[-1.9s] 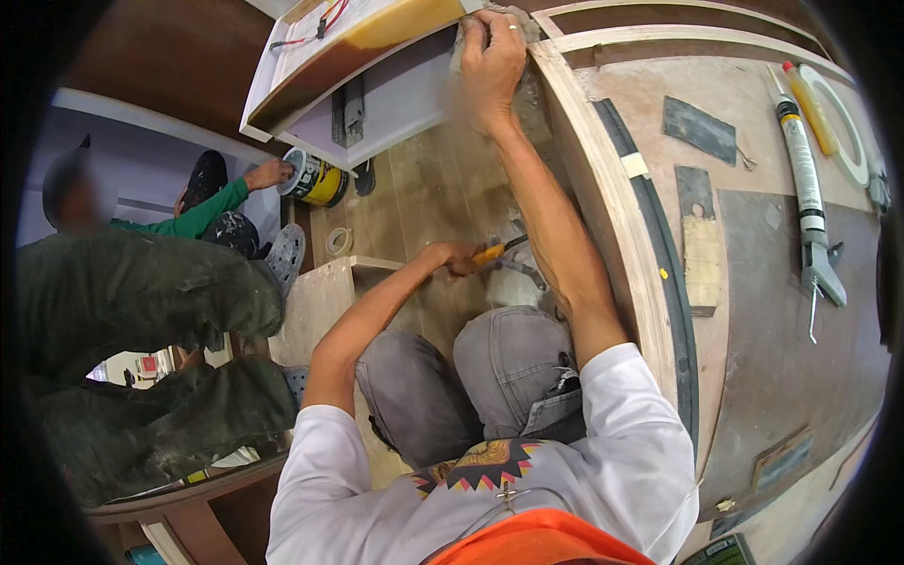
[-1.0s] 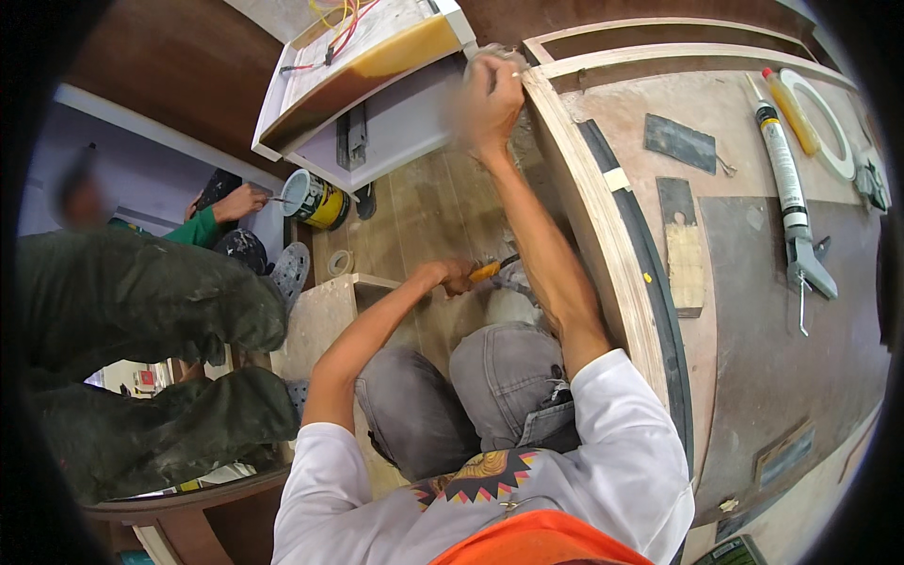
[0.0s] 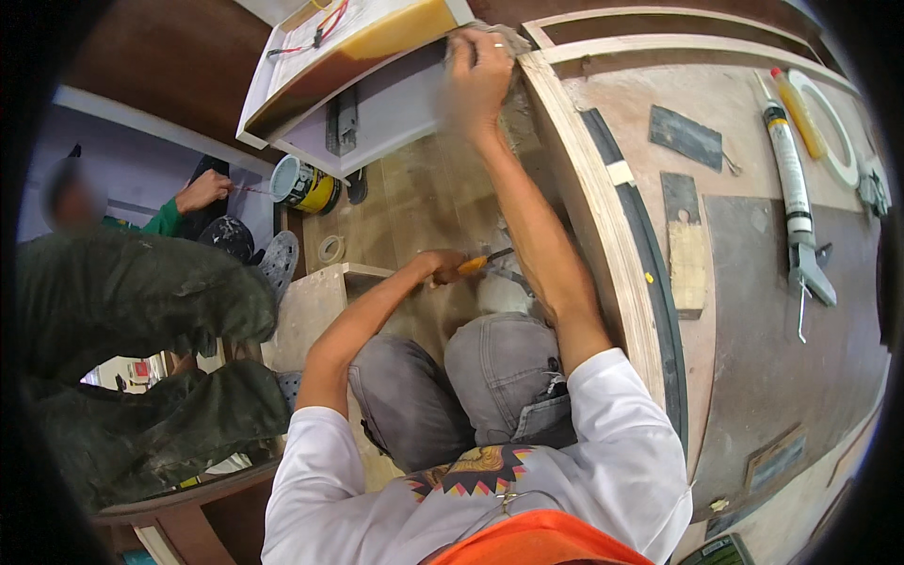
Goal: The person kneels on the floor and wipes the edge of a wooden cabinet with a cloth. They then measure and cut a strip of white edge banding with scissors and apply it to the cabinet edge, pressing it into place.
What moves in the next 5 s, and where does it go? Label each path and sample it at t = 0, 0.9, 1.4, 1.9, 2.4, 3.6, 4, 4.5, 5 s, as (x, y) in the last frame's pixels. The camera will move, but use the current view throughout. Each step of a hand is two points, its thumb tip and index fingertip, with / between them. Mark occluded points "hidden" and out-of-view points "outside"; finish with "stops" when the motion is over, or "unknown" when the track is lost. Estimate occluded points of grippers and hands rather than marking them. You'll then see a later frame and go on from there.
off-white cloth rag: (497, 37) (495, 44) (463, 56) (487, 42) (480, 41) (460, 58) (454, 143) (471, 162) (475, 141)
right hand: (457, 40)/(459, 37) (472, 48)/(474, 45) (468, 34)/(470, 30) (456, 49)/(457, 45) (469, 49)/(471, 43) (467, 32)/(469, 30) (474, 104)/(476, 99) (490, 119)/(493, 117) (496, 107)/(501, 106)

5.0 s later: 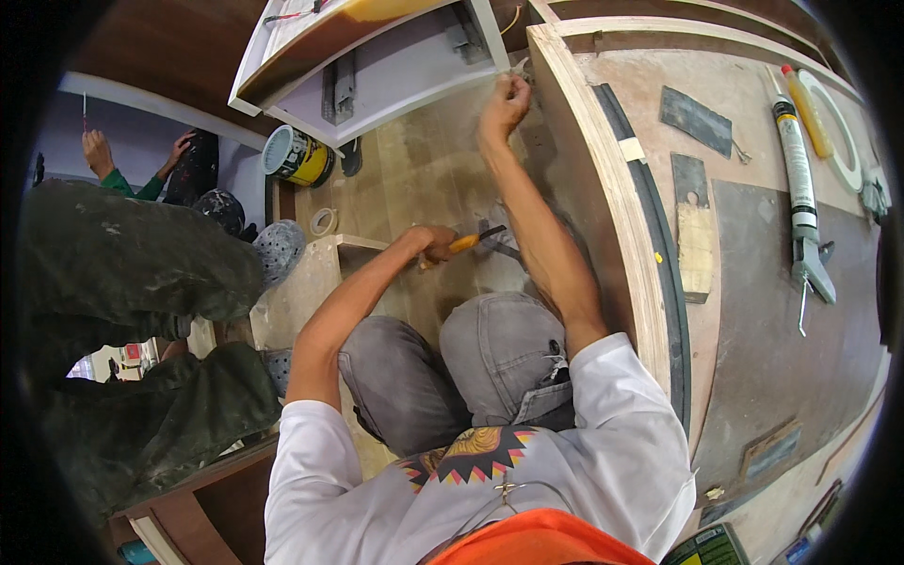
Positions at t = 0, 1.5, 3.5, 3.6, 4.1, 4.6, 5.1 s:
off-white cloth rag: (477, 113) (493, 101) (505, 171) (506, 173) (521, 162) (526, 162) (509, 168)
yellow-handled chisel: (472, 240) (476, 232) (482, 260) stops
left hand: (446, 264)/(444, 258) (448, 253)/(448, 247) (509, 70)/(483, 47) (516, 70)/(485, 46) (507, 55)/(500, 50) (493, 61)/(493, 64) (480, 81)/(498, 83)
right hand: (501, 79)/(506, 79) (524, 85)/(529, 89) (521, 125)/(529, 126) (522, 124)/(530, 126) (532, 128)/(542, 129) (535, 129)/(545, 132) (520, 126)/(528, 126)

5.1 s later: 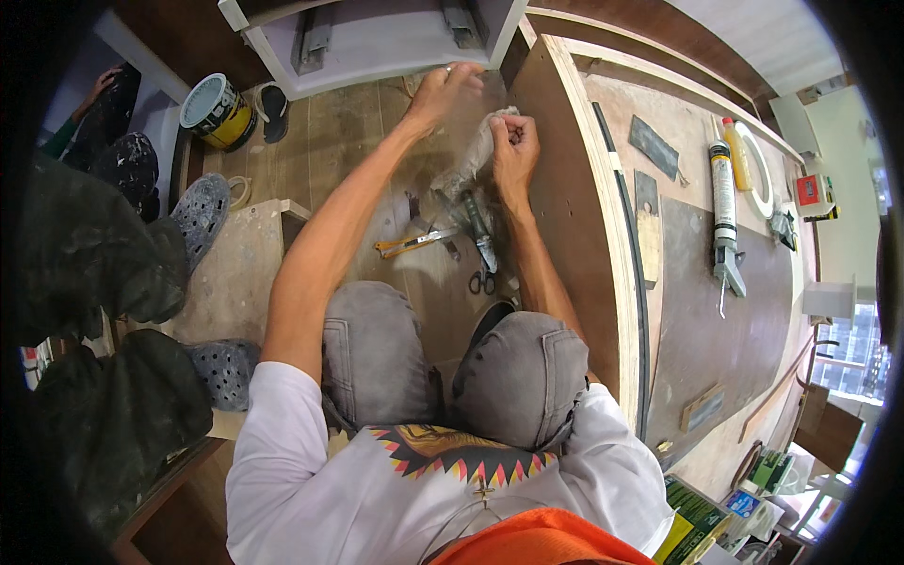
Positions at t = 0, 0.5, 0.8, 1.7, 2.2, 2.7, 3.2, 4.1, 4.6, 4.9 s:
off-white cloth rag: (473, 155) (467, 131) (463, 136) (456, 114) (492, 70) (507, 72) (460, 141) (443, 109) (451, 96) (449, 99)
left hand: (471, 67)/(479, 74) (480, 123)/(473, 114) (469, 120)/(458, 112) (471, 70)/(451, 58) (504, 37)/(481, 33) (506, 24)/(487, 20) (487, 108)/(473, 95) (463, 85)/(441, 75) (471, 84)/(449, 73) (472, 84)/(451, 73)
right hand: (497, 118)/(501, 119) (500, 106)/(506, 100) (493, 105)/(491, 99) (491, 108)/(483, 106) (489, 115)/(481, 115) (481, 119)/(477, 119) (486, 117)/(482, 110) (485, 77)/(483, 80) (484, 67)/(479, 71) (490, 74)/(480, 77)

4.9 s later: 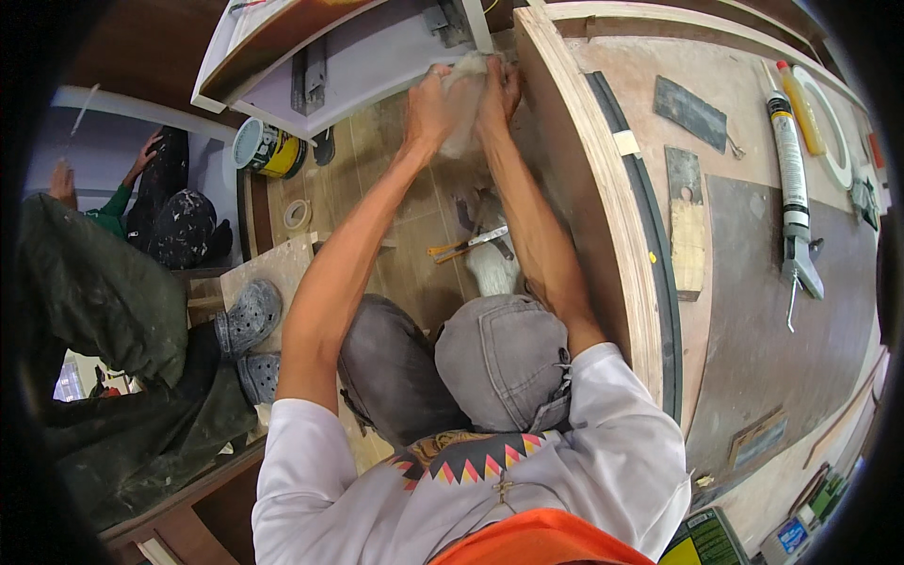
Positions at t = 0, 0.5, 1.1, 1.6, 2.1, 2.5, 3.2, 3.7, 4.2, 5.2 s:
off-white cloth rag: (463, 99) (474, 97) (460, 104) (465, 95) (453, 126) (446, 137) (447, 145) (443, 146) (450, 124) (458, 122)
left hand: (475, 80)/(455, 72) (481, 82)/(462, 76) (465, 87)/(449, 80) (469, 78)/(452, 71) (457, 101)/(444, 90) (445, 117)/(433, 106) (450, 124)/(440, 112) (446, 126)/(435, 115) (435, 98)/(432, 99) (452, 104)/(448, 103)
right hand: (500, 62)/(496, 67) (501, 62)/(500, 69) (489, 59)/(490, 67) (496, 59)/(494, 63) (491, 64)/(491, 65) (490, 58)/(491, 61) (492, 61)/(496, 63) (493, 77)/(492, 80) (475, 86)/(479, 77) (470, 86)/(476, 79)

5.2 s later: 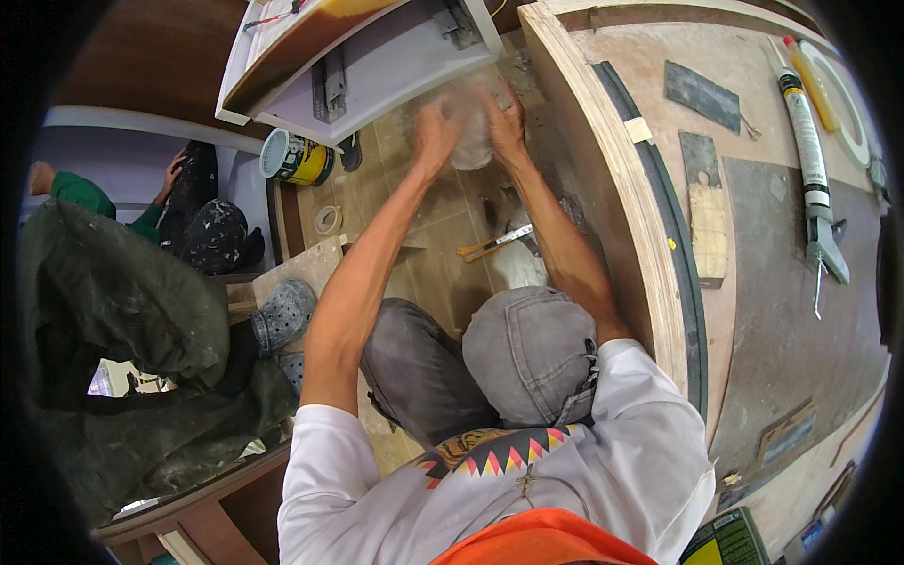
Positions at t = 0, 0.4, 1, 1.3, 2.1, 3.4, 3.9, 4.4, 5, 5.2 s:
off-white cloth rag: (472, 124) (468, 101) (457, 115) (469, 111) (480, 97) (458, 44) outside outside (477, 3) (478, 9)
left hand: (464, 107)/(461, 107) (451, 109)/(452, 115) (441, 101)/(444, 110) (444, 98)/(446, 107) (449, 94)/(454, 105) (470, 157)/(465, 149) (458, 161)/(450, 166) (463, 177)/(456, 171) (451, 179)/(445, 180) (450, 166)/(434, 175)
right hand: (479, 88)/(485, 81) (480, 69)/(497, 68) (473, 69)/(485, 72) (483, 63)/(501, 64) (497, 58)/(516, 59) outside outside outside outside outside

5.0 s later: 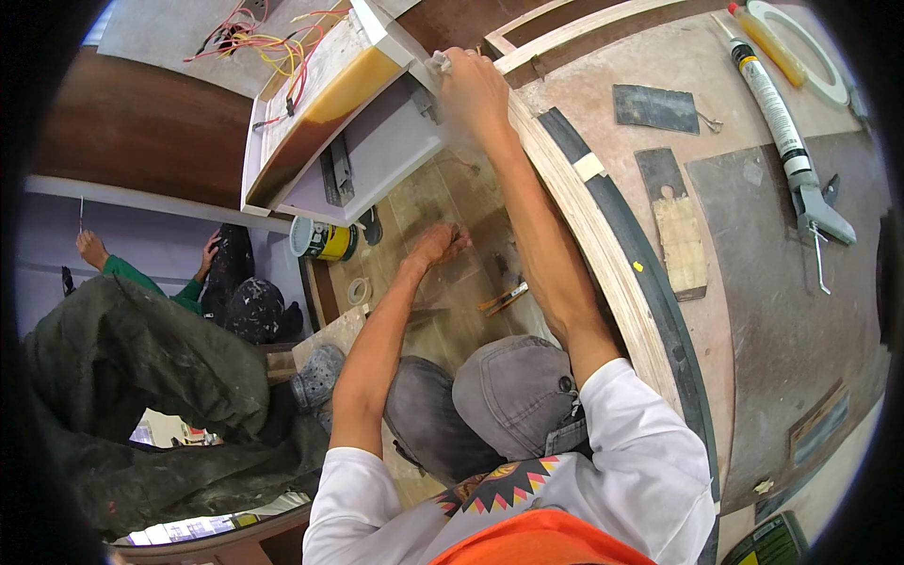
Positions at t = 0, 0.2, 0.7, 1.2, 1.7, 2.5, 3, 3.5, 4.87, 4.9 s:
off-white cloth rag: (442, 78) (445, 82) (449, 78) (480, 77) (486, 74) (437, 53) (425, 67) (441, 83) (418, 79) (419, 80)
left hand: (463, 239)/(458, 241) (459, 228)/(446, 238) (433, 104)/(430, 91) (403, 55)/(411, 38) (407, 54)/(408, 47) (404, 25)/(406, 18) (381, 5)/(402, 11) (367, 0)/(396, 1) (370, 16)/(387, 21) (370, 17)/(387, 21)
right hand: (449, 69)/(449, 63) (447, 73)/(452, 65) (451, 67)/(460, 58) (506, 47)/(516, 42) (516, 45)/(524, 42) (442, 57)/(450, 45) (443, 74)/(441, 61) (453, 81)/(451, 74) (435, 87)/(432, 78) (435, 87)/(432, 80)

